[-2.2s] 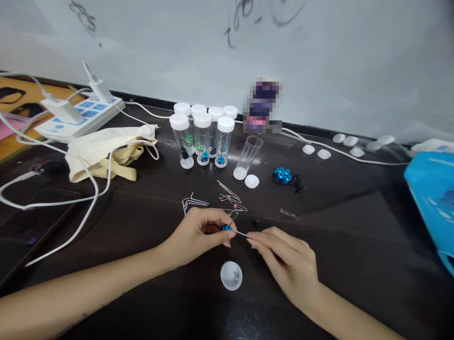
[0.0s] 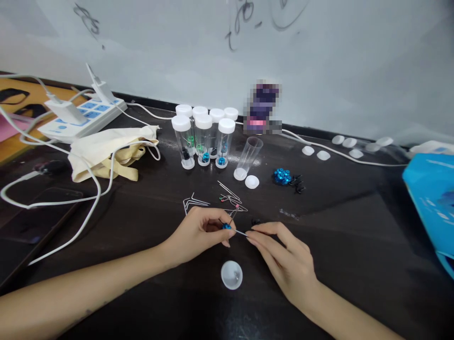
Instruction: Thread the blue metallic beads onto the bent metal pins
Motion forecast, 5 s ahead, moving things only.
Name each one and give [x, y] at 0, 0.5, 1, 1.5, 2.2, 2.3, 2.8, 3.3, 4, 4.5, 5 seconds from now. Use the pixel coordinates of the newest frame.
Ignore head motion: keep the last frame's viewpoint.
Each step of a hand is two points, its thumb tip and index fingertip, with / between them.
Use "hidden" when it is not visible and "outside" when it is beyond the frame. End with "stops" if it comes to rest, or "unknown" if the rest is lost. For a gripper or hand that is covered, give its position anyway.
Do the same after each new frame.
right hand: [261, 241]/[246, 235] [258, 243]/[246, 236] [254, 244]/[244, 228] [256, 245]/[244, 232] [259, 244]/[247, 237] [260, 245]/[246, 237] [251, 246]/[244, 231] [260, 245]/[246, 232] [256, 243]/[243, 229] [259, 240]/[244, 226] [255, 241]/[242, 237]

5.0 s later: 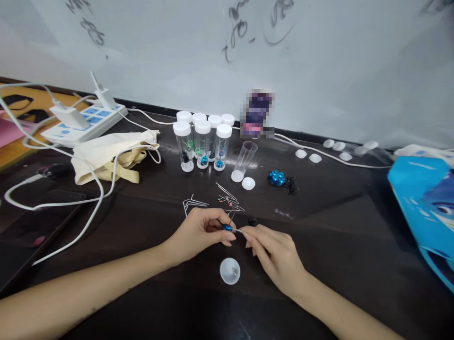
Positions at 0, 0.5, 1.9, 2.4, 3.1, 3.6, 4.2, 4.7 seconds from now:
blue metallic bead piece with a thin pin: [228, 228] [223, 214] [221, 208] [225, 218] [228, 222] [239, 230] [242, 218] [242, 216]
bent silver metal pin: [239, 230] [236, 231] [253, 140] hidden hidden hidden hidden hidden
small black cap piece: [253, 222] [253, 222] [253, 222] [253, 222] [255, 222] [250, 231] [260, 218] [254, 220]
left hand: [238, 237]/[237, 233] [226, 210]/[229, 211] [226, 211]/[229, 207] [232, 225]/[230, 216] [234, 233]/[229, 221] [251, 240]/[245, 230] [249, 226]/[243, 216] [248, 225]/[241, 213]
right hand: [252, 238]/[240, 235] [252, 233]/[243, 233] [260, 135]/[253, 134] [267, 212]/[258, 209] [254, 225]/[251, 220] [259, 229]/[253, 235] [262, 218]/[254, 202] [260, 226]/[253, 215]

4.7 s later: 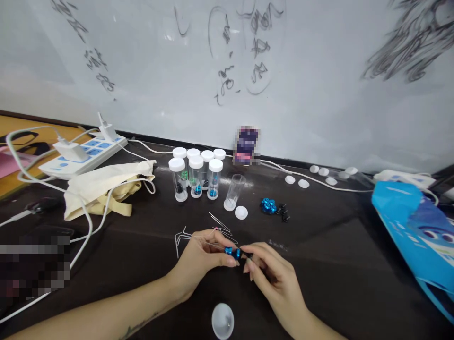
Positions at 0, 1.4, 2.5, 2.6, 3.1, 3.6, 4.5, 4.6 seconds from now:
right hand: [251, 263]/[243, 251] [253, 268]/[249, 260] [252, 268]/[246, 258] [251, 268]/[246, 260] [253, 269]/[246, 262] [252, 271]/[245, 263] [250, 270]/[242, 258] [251, 269]/[242, 255]

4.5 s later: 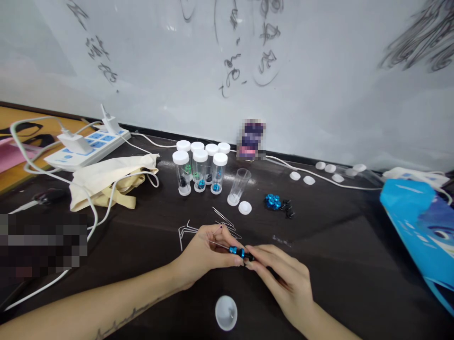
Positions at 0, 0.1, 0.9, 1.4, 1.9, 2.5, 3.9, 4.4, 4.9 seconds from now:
blue metallic bead piece with a thin pin: [237, 251] [237, 252] [237, 248] [234, 243] [241, 263] [240, 257] [238, 251] stops
small black cap piece: [250, 256] [250, 256] [249, 255] [247, 251] [254, 272] [253, 261] stops
left hand: [246, 265]/[237, 252] [246, 265]/[236, 252] [246, 260]/[237, 249] [244, 257]/[234, 245] [250, 278]/[241, 262] [248, 271]/[239, 255] [245, 264]/[235, 251] [247, 264]/[237, 251] [248, 261]/[246, 248]
right hand: [255, 264]/[247, 252] [255, 263]/[247, 250] [251, 264]/[248, 253] [251, 263]/[249, 245] [258, 259]/[254, 271] [254, 260]/[255, 275] [251, 264]/[249, 260] [251, 266]/[248, 261] [251, 265]/[248, 253]

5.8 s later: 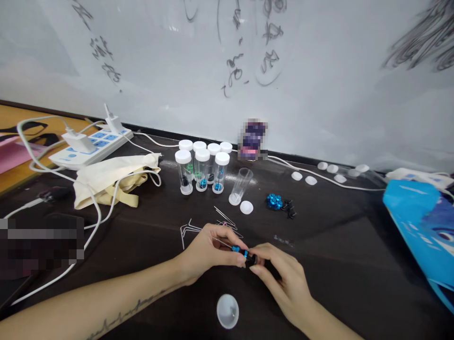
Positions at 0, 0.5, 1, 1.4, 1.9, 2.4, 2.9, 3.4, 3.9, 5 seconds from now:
right hand: [254, 265]/[249, 261] [253, 264]/[250, 259] [253, 264]/[250, 259] [253, 265]/[249, 260] [256, 265]/[250, 264] [254, 263]/[251, 260] [254, 264]/[250, 257] [255, 263]/[251, 270] stops

